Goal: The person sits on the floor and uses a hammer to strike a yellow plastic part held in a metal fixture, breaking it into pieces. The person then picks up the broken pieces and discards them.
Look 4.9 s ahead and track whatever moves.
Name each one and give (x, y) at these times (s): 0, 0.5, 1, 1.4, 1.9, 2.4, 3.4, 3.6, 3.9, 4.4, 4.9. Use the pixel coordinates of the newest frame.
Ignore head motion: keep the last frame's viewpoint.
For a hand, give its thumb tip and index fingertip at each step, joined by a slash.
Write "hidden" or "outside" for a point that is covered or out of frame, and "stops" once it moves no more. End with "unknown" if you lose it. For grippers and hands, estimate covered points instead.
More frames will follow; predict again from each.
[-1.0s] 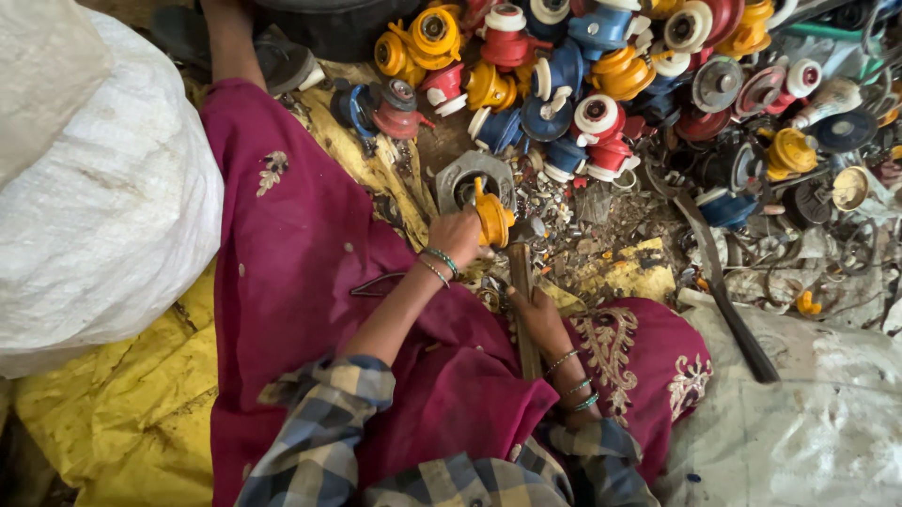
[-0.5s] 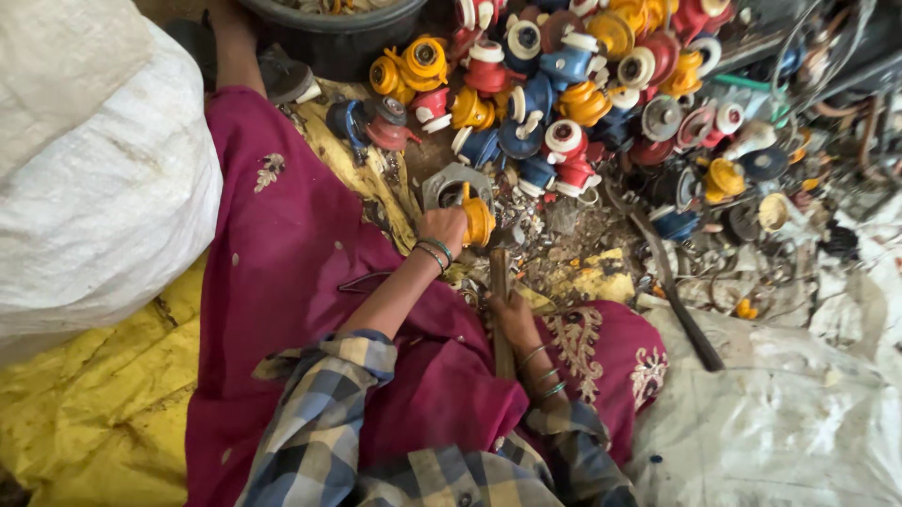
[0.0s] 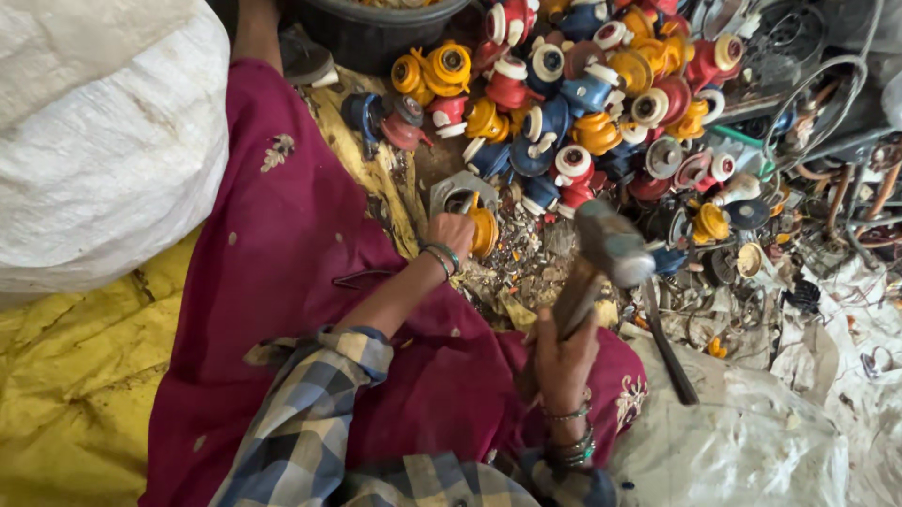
hammer with wooden handle: (589, 275) (575, 264) (517, 246) (747, 314) (624, 257) (515, 261) (564, 255) (662, 233) (563, 255) (485, 298) (469, 306)
yellow regulator body: (478, 231) (477, 228) (483, 218) (478, 228) (475, 227) (469, 212) (463, 226) (453, 226) (440, 228) (430, 230) (429, 219)
left hand: (464, 231)/(461, 235) (463, 231)/(461, 233) (465, 229)/(464, 234) (459, 232)/(458, 237) (459, 231)/(457, 237) (455, 235)/(451, 237) (438, 232)/(437, 229) (430, 235)/(430, 239) (428, 244)/(420, 239) (428, 238)/(418, 218) (417, 250)/(429, 183)
right hand: (540, 313)/(557, 310) (549, 302)/(551, 304) (516, 294)/(523, 295) (663, 314)/(665, 299) (594, 297)/(589, 294) (520, 299)/(531, 289) (554, 291)/(551, 298) (627, 275)/(613, 265) (560, 281)/(541, 285) (487, 301)/(492, 308) (507, 116)/(533, 67)

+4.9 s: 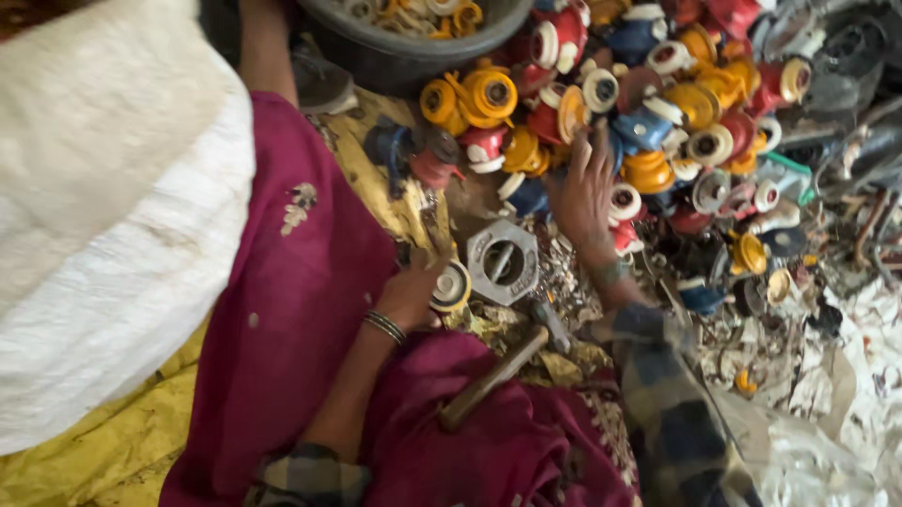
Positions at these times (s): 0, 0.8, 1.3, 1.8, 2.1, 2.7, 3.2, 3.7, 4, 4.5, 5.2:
yellow regulator body: (447, 284) (450, 304) (425, 321) (425, 321) (425, 321) (440, 300) (465, 304) (536, 336) (527, 327) (526, 335) (512, 333)
round yellow cover: (571, 114) (551, 324) (476, 359) hidden hidden hidden hidden hidden hidden hidden hidden
left hand: (433, 322)/(449, 248) (479, 322)/(466, 286) (464, 360)/(453, 342) unknown
right hand: (544, 178)/(582, 130) (590, 326)/(564, 310) (522, 337)/(521, 325) (506, 329)/(505, 316) (509, 322)/(510, 310) (513, 326)/(512, 317) (519, 324)/(502, 303) (557, 314)/(522, 304) (568, 314)/(533, 303) (557, 314)/(520, 303) (538, 311)/(508, 302)

